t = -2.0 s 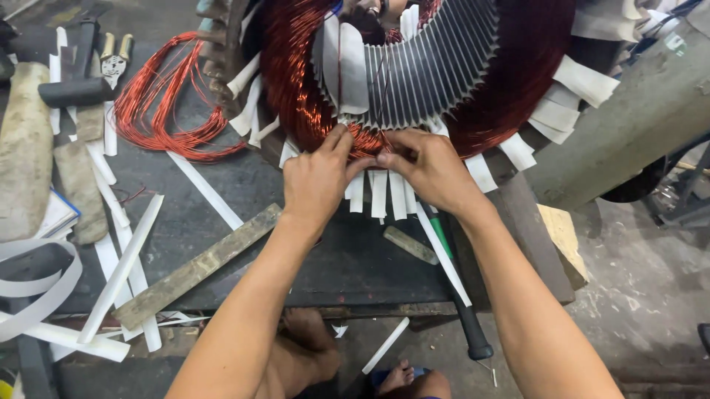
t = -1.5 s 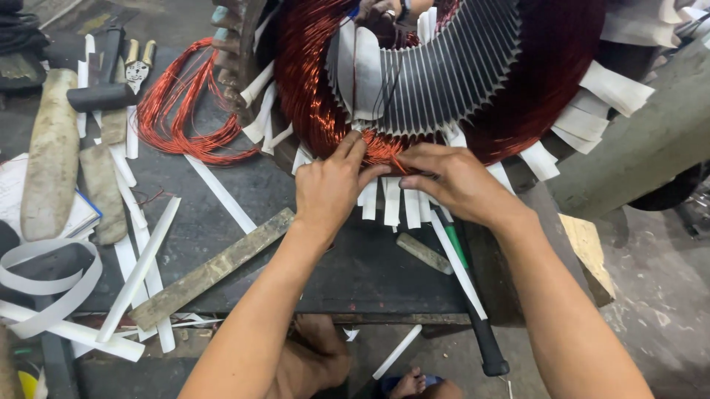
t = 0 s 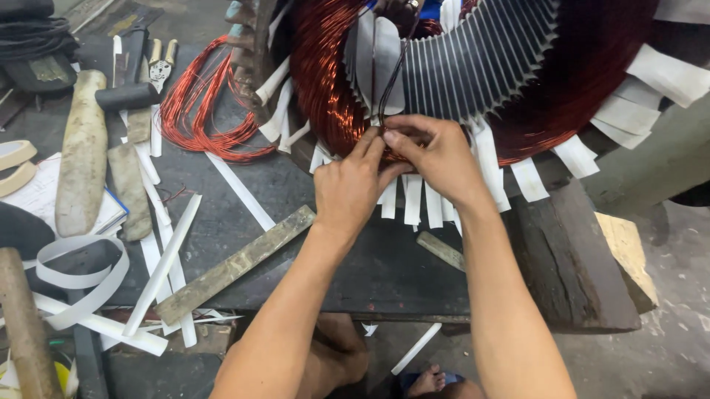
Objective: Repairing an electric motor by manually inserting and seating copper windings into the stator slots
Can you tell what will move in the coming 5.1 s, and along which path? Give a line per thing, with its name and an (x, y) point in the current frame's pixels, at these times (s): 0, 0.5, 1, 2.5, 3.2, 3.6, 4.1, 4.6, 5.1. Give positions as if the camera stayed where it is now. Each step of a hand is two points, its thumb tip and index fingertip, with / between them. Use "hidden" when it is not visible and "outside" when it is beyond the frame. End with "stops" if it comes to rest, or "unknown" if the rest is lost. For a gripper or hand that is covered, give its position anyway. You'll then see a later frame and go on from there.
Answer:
pair of wide white paper guide sheets: (377, 62) (377, 62) (377, 62) (393, 58) (470, 335) (411, 267) (399, 267) stops
long narrow white insulation strip: (482, 266) (482, 266) (482, 266) (482, 266) (482, 266) (482, 266) (476, 253) (546, 281) (375, 113)
small bunch of copper winding strands: (383, 111) hidden hidden hidden (447, 104) stops
left hand: (405, 167)/(380, 145) (414, 167)/(379, 138) (380, 165)/(380, 146) (411, 168)/(381, 145) (415, 169)/(375, 139) (417, 169)/(378, 136) (416, 170)/(375, 137) (415, 168)/(377, 134) (397, 174)/(380, 148)
right hand: (385, 141)/(382, 120) (493, 134)/(503, 91) (367, 131)/(371, 125) (369, 95)/(372, 99) (521, 393)/outside (422, 298)/(440, 314) (484, 320)/(496, 294) (589, 294)/(609, 278) (381, 123)/(374, 105)

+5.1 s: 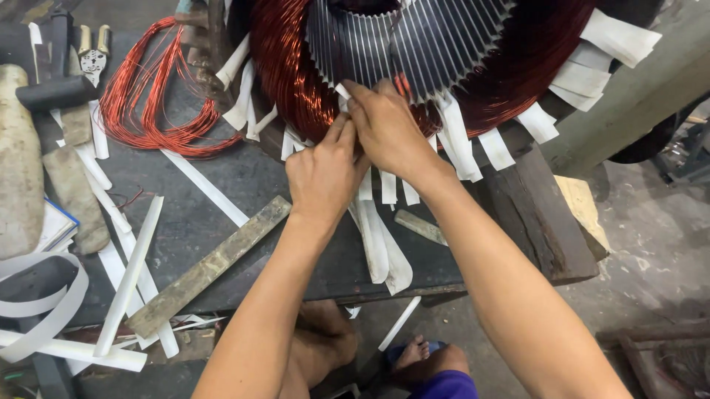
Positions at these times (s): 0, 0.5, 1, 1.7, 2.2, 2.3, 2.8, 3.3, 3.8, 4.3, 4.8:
long narrow white insulation strip: (344, 93) (347, 107) (371, 123) (387, 146) (377, 146) (378, 147) (384, 162) (361, 176) (354, 182) (357, 173) (351, 183)
left hand: (372, 155)/(352, 129) (384, 152)/(357, 132) (384, 150)/(355, 132) (385, 152)/(357, 135) (377, 152)/(351, 127) (374, 146)/(350, 127) (367, 151)/(352, 134) (337, 154)/(336, 153) (342, 154)/(352, 171) (338, 145)/(357, 157) (329, 152)/(342, 165)
right hand: (351, 103)/(342, 85) (357, 107)/(354, 114) (356, 101)/(351, 106) (350, 103)/(347, 106) (337, 95)/(343, 105) (340, 94)/(343, 104) (339, 91)/(339, 97) (340, 96)/(343, 104) (343, 100)/(348, 105) (336, 98)/(340, 107) (337, 94)/(341, 99)

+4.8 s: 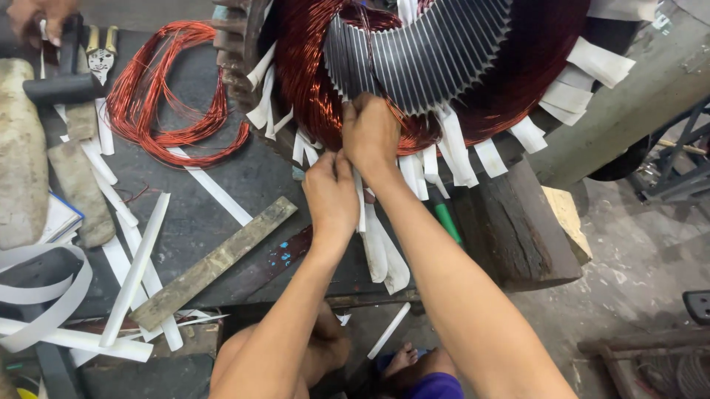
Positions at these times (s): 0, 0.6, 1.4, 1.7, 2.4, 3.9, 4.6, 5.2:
green-handled rubber mallet: (453, 233) (453, 233) (473, 251) (472, 252) (497, 275) (475, 115) (458, 118) (470, 115)
long narrow white insulation strip: (358, 186) (351, 116) stops
dark flat bar: (277, 260) (277, 260) (319, 284) (294, 282) (420, 80) hidden (397, 100) (388, 83)
left hand: (339, 156)/(351, 169) (333, 172)/(338, 190) (258, 296)/(273, 278) (249, 302)/(255, 275) (443, 115)/(402, 101) (353, 171)/(353, 165) (362, 135)/(352, 135) (359, 133)/(351, 130)
right hand: (348, 103)/(351, 109) (383, 191)/(372, 163) (463, 263)/(445, 236) (440, 250)/(464, 261) (502, 331)/(497, 267) (429, 158)/(444, 107) (434, 160)/(435, 112) (429, 174)/(445, 111)

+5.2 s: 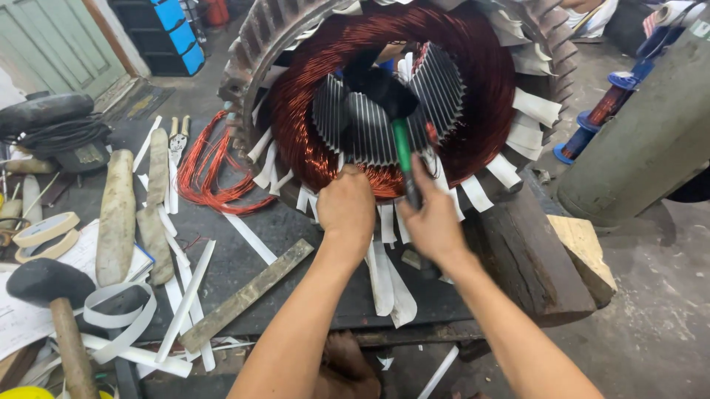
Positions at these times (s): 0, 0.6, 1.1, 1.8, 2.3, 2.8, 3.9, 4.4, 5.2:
green-handled rubber mallet: (405, 164) (392, 188) (406, 180) (394, 201) (411, 185) (406, 174) (409, 195) (409, 203) (410, 203)
dark flat bar: (351, 144) (354, 154) (351, 151) (355, 162) (349, 149) hidden (349, 155) (348, 159) (348, 162)
left hand: (351, 181)/(345, 179) (356, 186)/(351, 188) (346, 192)/(340, 187) (355, 194)/(346, 188) (352, 188)/(345, 186) (343, 193)/(333, 188) (350, 197)/(341, 197) (351, 204)/(347, 203) (345, 207)/(336, 204)
right hand: (399, 212)/(407, 159) (400, 230)/(398, 183) (407, 222)/(408, 172) (395, 240)/(395, 194) (407, 227)/(415, 174) (421, 220)/(409, 172) (411, 239)/(410, 188) (414, 251)/(411, 203) (417, 248)/(412, 199)

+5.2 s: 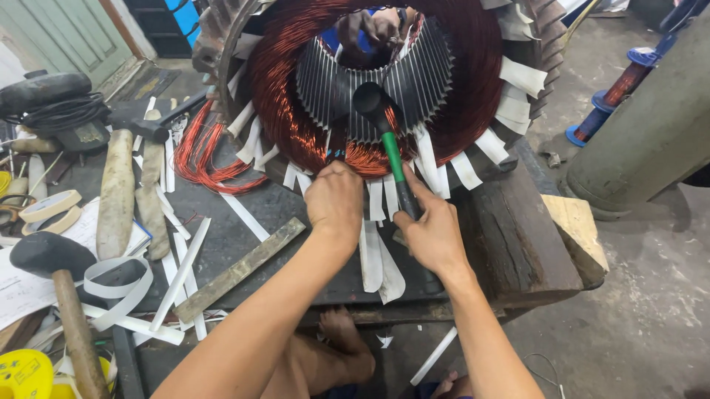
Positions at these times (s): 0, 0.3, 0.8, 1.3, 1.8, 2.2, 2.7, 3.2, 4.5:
green-handled rubber mallet: (397, 175) (375, 187) (381, 179) (387, 149) (375, 162) (379, 158) (384, 148) (420, 208) hidden
long narrow white insulation strip: (328, 144) (328, 144) (328, 144) (328, 144) (328, 144) (328, 144) (328, 144) (328, 144) (357, 190)
dark flat bar: (338, 135) (336, 145) (341, 139) hidden hidden hidden hidden (291, 196) (240, 251)
left hand: (335, 181)/(326, 179) (333, 176)/(327, 172) (341, 175)/(336, 174) (326, 178)/(323, 177) (333, 180)/(332, 182) (336, 183)/(334, 184) (340, 176)/(338, 182) (279, 246)/(272, 248) (350, 203)/(353, 183)
right hand: (403, 221)/(399, 172) (374, 231)/(374, 178) (375, 221)/(379, 179) (398, 197)/(387, 143) (391, 206)/(378, 159) (390, 202)/(378, 155) (392, 195)/(385, 140) (437, 260)/(424, 205) (329, 156)/(344, 150)

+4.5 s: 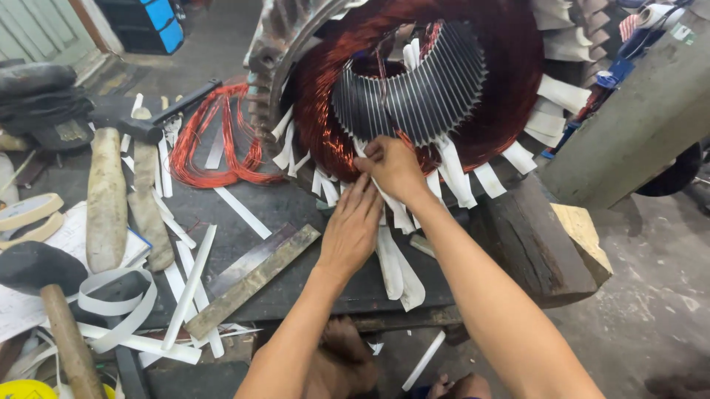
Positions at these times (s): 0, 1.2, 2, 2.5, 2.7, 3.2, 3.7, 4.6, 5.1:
long narrow white insulation strip: (386, 197) (456, 326) (424, 252) stops
small bunch of copper winding strands: (403, 137) (403, 137) (425, 132) (413, 120) (403, 130) (412, 136) (397, 147) (361, 140) (358, 141)
left hand: (379, 210)/(383, 190) (367, 187)/(374, 170) (372, 172)/(374, 165) (370, 171)/(371, 168) (370, 172)/(371, 169) (370, 172)/(372, 169) (368, 172)/(372, 169) (368, 171)/(369, 169) (363, 177)/(368, 167)
right hand: (355, 162)/(367, 156) (425, 279)/(430, 279) (411, 156)/(418, 127) (413, 124)/(412, 112) (406, 134)/(403, 127) (416, 140)/(408, 139) (399, 152)/(396, 151) (370, 154)/(363, 147) (368, 159)/(359, 150)

